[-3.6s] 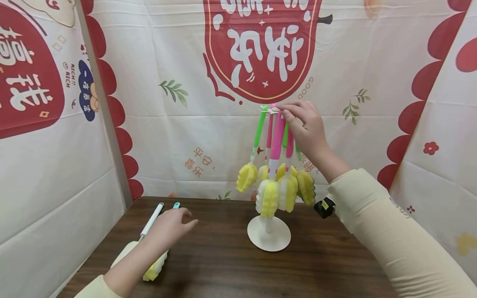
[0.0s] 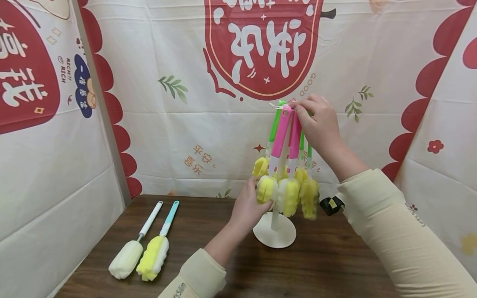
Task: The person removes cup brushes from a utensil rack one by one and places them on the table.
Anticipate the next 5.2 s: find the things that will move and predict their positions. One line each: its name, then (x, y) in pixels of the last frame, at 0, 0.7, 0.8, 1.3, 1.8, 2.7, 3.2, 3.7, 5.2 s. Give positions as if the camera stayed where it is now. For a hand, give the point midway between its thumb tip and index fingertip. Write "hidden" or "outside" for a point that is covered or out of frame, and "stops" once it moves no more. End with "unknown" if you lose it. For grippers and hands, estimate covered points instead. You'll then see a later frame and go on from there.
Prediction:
pink-handled sponge cup brush: (274, 162) (275, 166) (274, 166) (271, 162) (259, 167) (239, 183) (228, 194) (211, 205) (186, 229)
left hand: (273, 190) (273, 195) (273, 195) (270, 193) (260, 199) (240, 215) (229, 224) (215, 232) (188, 249)

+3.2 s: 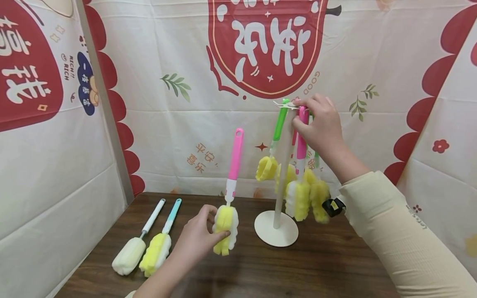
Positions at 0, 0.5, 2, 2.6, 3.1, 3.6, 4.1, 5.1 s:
pink-handled sponge cup brush: (230, 193) (214, 204) (188, 228) (184, 234) stops
left hand: (232, 223) (218, 231) (190, 248) (187, 253) (187, 253) (188, 252) (190, 250) (191, 245)

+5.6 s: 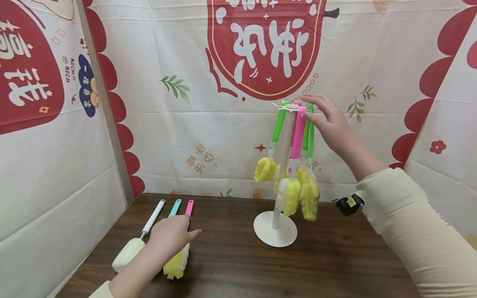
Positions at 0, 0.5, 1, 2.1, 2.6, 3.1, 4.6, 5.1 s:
pink-handled sponge cup brush: (294, 165) (294, 165) (294, 165) (294, 165) (294, 165) (294, 165) (277, 162) (272, 171)
left hand: (202, 233) (222, 218) (241, 207) (267, 199) (269, 191) (272, 191) (277, 192) (273, 198)
right hand: (309, 104) (311, 102) (309, 103) (311, 108) (304, 108) (304, 107) (301, 108) (301, 112)

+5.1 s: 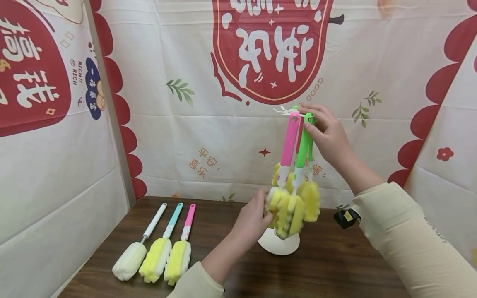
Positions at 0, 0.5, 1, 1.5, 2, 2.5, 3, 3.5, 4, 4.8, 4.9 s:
pink-handled sponge cup brush: (284, 173) (283, 175) (285, 172) (277, 169) (266, 170) (261, 173) (250, 177) (240, 189) (230, 200) (218, 219) (218, 222)
left hand: (278, 202) (275, 203) (273, 201) (267, 199) (258, 198) (253, 200) (245, 207) (234, 217) (226, 228) (214, 243) (214, 245)

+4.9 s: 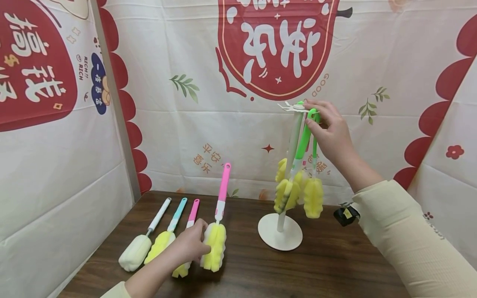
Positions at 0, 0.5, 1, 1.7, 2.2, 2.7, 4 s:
pink-handled sponge cup brush: (218, 218) (217, 228) (215, 233) (212, 237) stops
left hand: (216, 240) (215, 247) (213, 247) (210, 253) (209, 252) (210, 253) (221, 234)

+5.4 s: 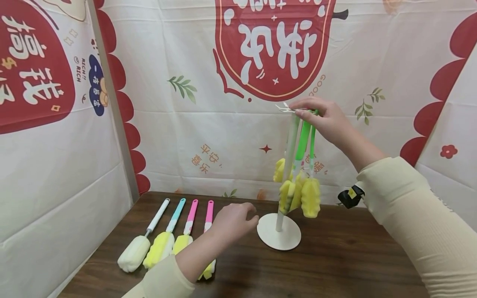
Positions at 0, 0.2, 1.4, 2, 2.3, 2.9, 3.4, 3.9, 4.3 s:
green-handled sponge cup brush: (297, 166) (297, 166) (297, 166) (286, 166) (287, 166) (288, 167) (290, 169) (294, 167) (285, 165)
left hand: (263, 215) (267, 213) (279, 200) (283, 198) (284, 197) (287, 194) (286, 197) (286, 196) (278, 196)
right hand: (300, 110) (300, 110) (290, 109) (300, 102) (311, 100) (311, 107) stops

